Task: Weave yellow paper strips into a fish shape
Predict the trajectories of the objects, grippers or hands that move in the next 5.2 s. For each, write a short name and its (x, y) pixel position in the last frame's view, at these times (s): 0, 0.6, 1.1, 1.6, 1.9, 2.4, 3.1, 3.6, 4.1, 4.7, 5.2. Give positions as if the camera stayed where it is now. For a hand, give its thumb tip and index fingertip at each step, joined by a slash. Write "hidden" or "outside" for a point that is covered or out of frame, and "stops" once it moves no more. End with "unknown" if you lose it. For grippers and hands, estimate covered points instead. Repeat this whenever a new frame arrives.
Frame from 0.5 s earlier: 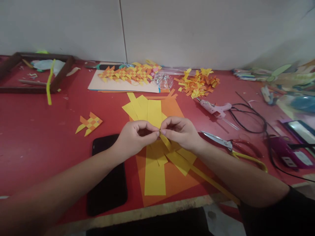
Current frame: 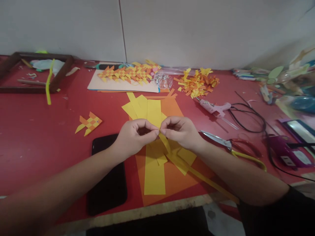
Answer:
long narrow yellow paper strip: (180, 161) (169, 156) (179, 167) (179, 165) (176, 146) (174, 147) (164, 135) (142, 120) (139, 119) (163, 136) (182, 146)
left hand: (159, 133)/(157, 134) (144, 110)/(140, 114) (159, 130)/(156, 131) (158, 128)/(155, 130) (146, 111)/(141, 114) (165, 133)/(155, 131) (164, 130)/(151, 131) (133, 103)/(130, 111) (121, 101)/(123, 109) (169, 139)/(159, 145) (158, 124)/(157, 111)
right hand: (159, 131)/(162, 131) (159, 134)/(162, 133) (159, 127)/(161, 128) (159, 130)/(162, 130) (160, 128)/(164, 129) (159, 130)/(163, 131) (161, 130)/(164, 131) (162, 132)/(164, 131) (171, 129)/(175, 130) (167, 113)/(163, 125) (169, 139)/(181, 147)

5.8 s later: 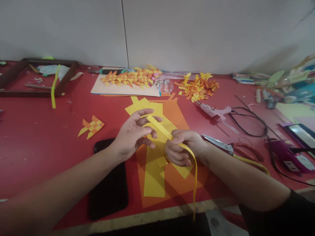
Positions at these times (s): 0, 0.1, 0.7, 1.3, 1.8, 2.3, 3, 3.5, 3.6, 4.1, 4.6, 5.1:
long narrow yellow paper strip: (188, 149) (188, 150) (191, 148) (193, 148) (194, 149) (175, 161) (171, 165) (172, 170) (171, 170) (167, 176) (167, 177) (168, 181)
left hand: (153, 129)/(152, 113) (153, 125)/(152, 111) (153, 124)/(154, 113) (153, 120)/(155, 113) (151, 120)/(154, 113) (156, 123)/(154, 122) (156, 125)/(153, 121) (164, 133)/(157, 131) (161, 129)/(157, 131) (160, 133)/(158, 137) stops
right hand: (174, 142)/(188, 148) (174, 142)/(188, 148) (176, 137)/(189, 145) (177, 136)/(190, 142) (178, 135)/(192, 144) (162, 124)/(160, 137) (162, 131)/(162, 137) (160, 129)/(162, 131) (161, 129)/(162, 129) (161, 134)/(163, 135) stops

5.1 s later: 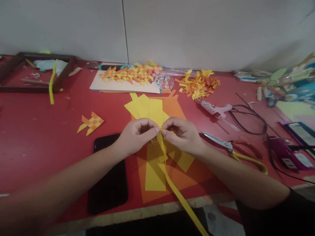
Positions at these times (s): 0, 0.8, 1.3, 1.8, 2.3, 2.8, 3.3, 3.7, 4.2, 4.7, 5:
long narrow yellow paper strip: (167, 177) (166, 176) (167, 177) (166, 177) (167, 174) (167, 171) (168, 166) (167, 169) (172, 163) (167, 165) (169, 163)
right hand: (161, 131)/(163, 133) (162, 129)/(165, 132) (162, 130)/(167, 132) (162, 131)/(167, 133) (164, 126)/(170, 130) (163, 130)/(169, 134) (164, 127)/(171, 131) (163, 131)/(169, 137) (164, 125)/(170, 133) (164, 130)/(168, 136) (166, 127)/(170, 133)

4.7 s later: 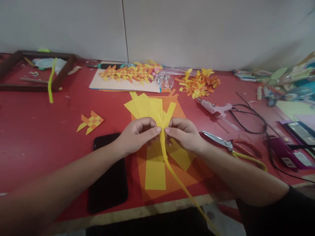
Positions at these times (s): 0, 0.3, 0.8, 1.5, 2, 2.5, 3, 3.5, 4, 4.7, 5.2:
long narrow yellow paper strip: (167, 164) (169, 162) (167, 160) (176, 155) (175, 158) (172, 155) (168, 155) (173, 152) (167, 150) (165, 147) (165, 144)
left hand: (163, 129)/(156, 135) (161, 126)/(155, 133) (164, 131)/(155, 137) (166, 134)/(160, 139) (164, 134)/(161, 138) (163, 132)/(158, 135) (166, 135)/(159, 142) (162, 129)/(158, 139) (164, 134)/(159, 144) (164, 137)/(156, 143) (162, 131)/(159, 136)

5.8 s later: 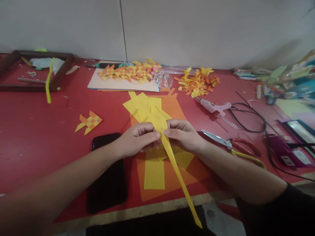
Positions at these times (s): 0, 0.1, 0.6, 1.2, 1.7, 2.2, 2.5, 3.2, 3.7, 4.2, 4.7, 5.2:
long narrow yellow paper strip: (166, 144) (166, 143) (162, 138) (161, 130) (161, 132) (161, 128) (160, 128) (160, 125) (158, 122) (159, 122) (158, 120) (158, 118)
left hand: (165, 136)/(158, 143) (163, 134)/(158, 141) (162, 130)/(155, 138) (160, 127)/(156, 137) (163, 134)/(156, 139) (163, 131)/(157, 143) (163, 133)/(158, 139) (163, 132)/(157, 140) (162, 127)/(158, 142) (162, 131)/(155, 141) (163, 132)/(154, 143) (158, 129)/(154, 140)
right hand: (162, 131)/(170, 137) (162, 130)/(169, 136) (162, 129)/(168, 136) (162, 123)/(168, 130) (161, 133)/(170, 140) (163, 126)/(169, 135) (161, 132)/(169, 139) (160, 131)/(170, 138) (162, 123)/(169, 133) (161, 129)/(169, 138) (164, 125)/(171, 136) (163, 127)/(170, 137)

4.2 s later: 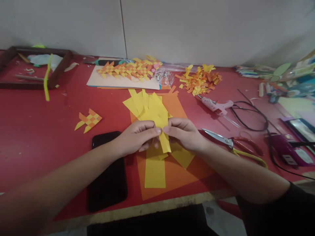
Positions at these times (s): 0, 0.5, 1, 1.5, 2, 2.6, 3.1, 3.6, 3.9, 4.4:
long narrow yellow paper strip: (160, 121) (159, 118) (159, 116) (158, 116) (158, 115) (150, 111) (126, 125) (122, 132) (119, 128) (105, 141)
left hand: (163, 130)/(156, 140) (164, 131)/(155, 142) (159, 127)/(154, 138) (162, 131)/(156, 138) (161, 129)/(154, 138) (160, 125)/(157, 118) (130, 97)/(121, 93) (126, 115)/(119, 98) (114, 113)/(115, 110) (106, 121)/(104, 120)
right hand: (162, 128)/(171, 136) (165, 123)/(172, 135) (164, 125)/(171, 136) (162, 128)/(168, 135) (165, 122)/(170, 131) (156, 137)/(165, 137) (149, 161)/(152, 157) (155, 137)/(147, 128) (155, 135)/(148, 131) (167, 127)/(161, 116)

